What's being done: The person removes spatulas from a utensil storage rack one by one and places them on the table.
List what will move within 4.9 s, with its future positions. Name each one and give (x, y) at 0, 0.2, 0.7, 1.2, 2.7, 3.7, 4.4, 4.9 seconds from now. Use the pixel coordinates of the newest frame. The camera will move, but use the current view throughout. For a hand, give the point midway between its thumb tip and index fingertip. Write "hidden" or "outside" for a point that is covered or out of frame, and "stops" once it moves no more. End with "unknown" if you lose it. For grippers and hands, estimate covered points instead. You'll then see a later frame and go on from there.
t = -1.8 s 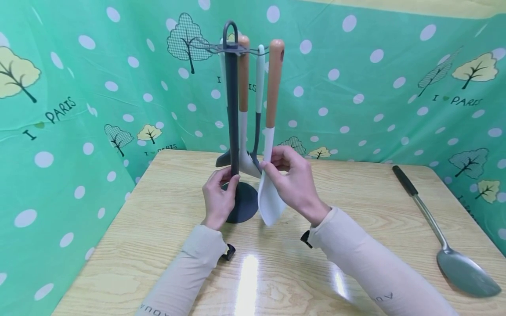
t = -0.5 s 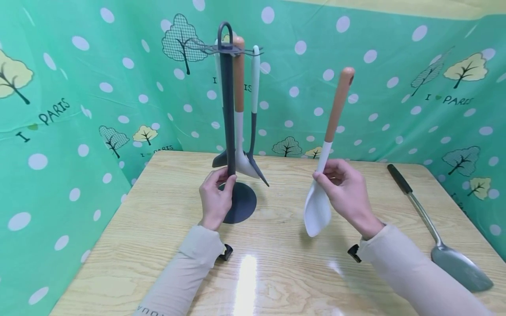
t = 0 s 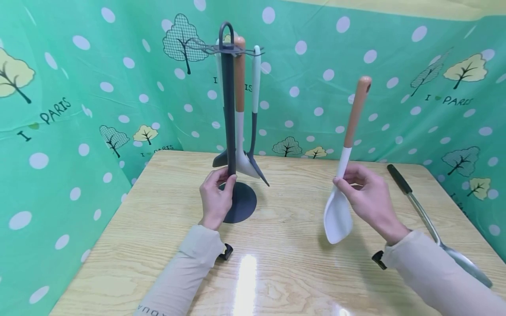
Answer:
white spatula with wooden handle: (345, 160) (351, 165) (368, 178) (382, 194) (395, 216) (388, 219) stops
right hand: (335, 177) (343, 181) (364, 191) (381, 205) (398, 223) (393, 228) unknown

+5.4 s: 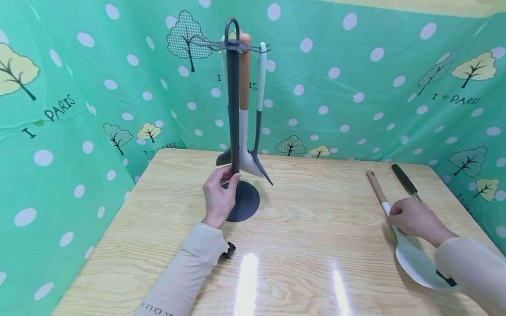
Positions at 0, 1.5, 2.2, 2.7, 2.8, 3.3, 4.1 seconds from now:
right hand: (390, 222) (325, 195) (294, 178) (270, 161) (266, 156) (252, 134) (256, 140)

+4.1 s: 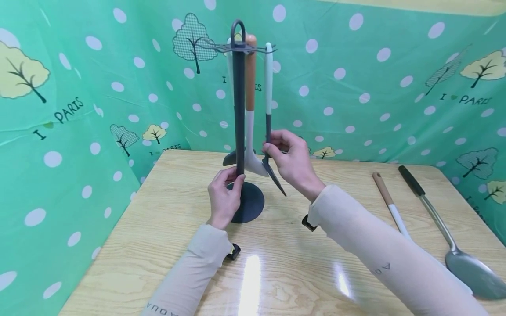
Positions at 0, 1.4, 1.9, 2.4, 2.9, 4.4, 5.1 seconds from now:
dark spatula with mint handle: (268, 125) (270, 134) (268, 139) (270, 138) (281, 140) (355, 172) (367, 190)
right hand: (261, 142) (264, 154) (262, 161) (263, 160) (274, 162) (349, 184) (363, 201)

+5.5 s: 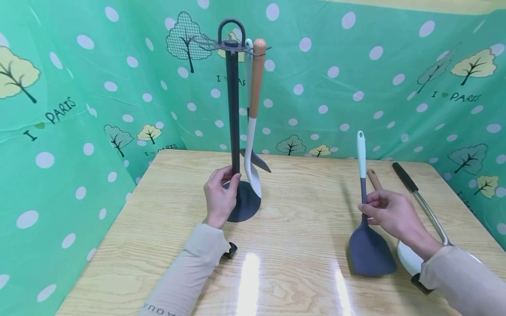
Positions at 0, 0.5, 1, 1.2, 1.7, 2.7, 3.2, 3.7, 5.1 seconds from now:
dark spatula with mint handle: (364, 197) (366, 206) (366, 210) (365, 211) (359, 214) (353, 219) (352, 220) (342, 197) (342, 197)
right hand: (362, 205) (363, 214) (365, 216) (365, 216) (359, 214) (357, 225) (357, 225) (357, 217) (315, 186)

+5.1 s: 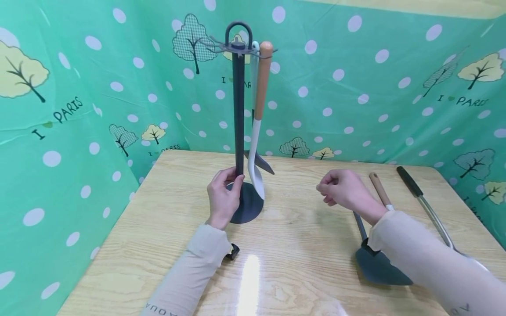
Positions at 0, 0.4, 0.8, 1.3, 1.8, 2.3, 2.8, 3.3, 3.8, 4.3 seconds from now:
white spatula with wooden handle: (257, 126) (257, 126) (257, 126) (257, 126) (256, 127) (257, 128) (260, 131) (263, 136) (267, 138) (274, 135)
right hand: (318, 189) (299, 182) (277, 173) (261, 157) (250, 149) (248, 150) (251, 157) (255, 163) (259, 165) (264, 162)

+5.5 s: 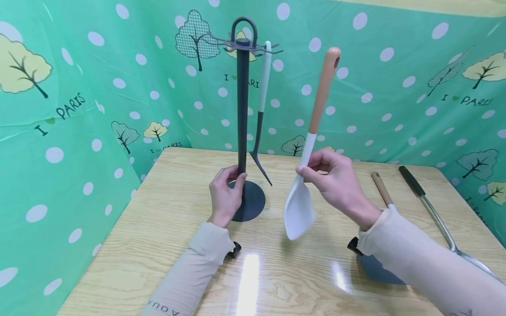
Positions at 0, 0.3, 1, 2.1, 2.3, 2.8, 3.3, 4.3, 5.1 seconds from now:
white spatula with wooden handle: (309, 144) (320, 148) (334, 163) (333, 186) (332, 189) (330, 196) (327, 202) (322, 207) (322, 211)
right hand: (298, 168) (308, 170) (323, 180) (329, 195) (329, 196) (327, 201) (325, 206) (321, 211) (320, 215)

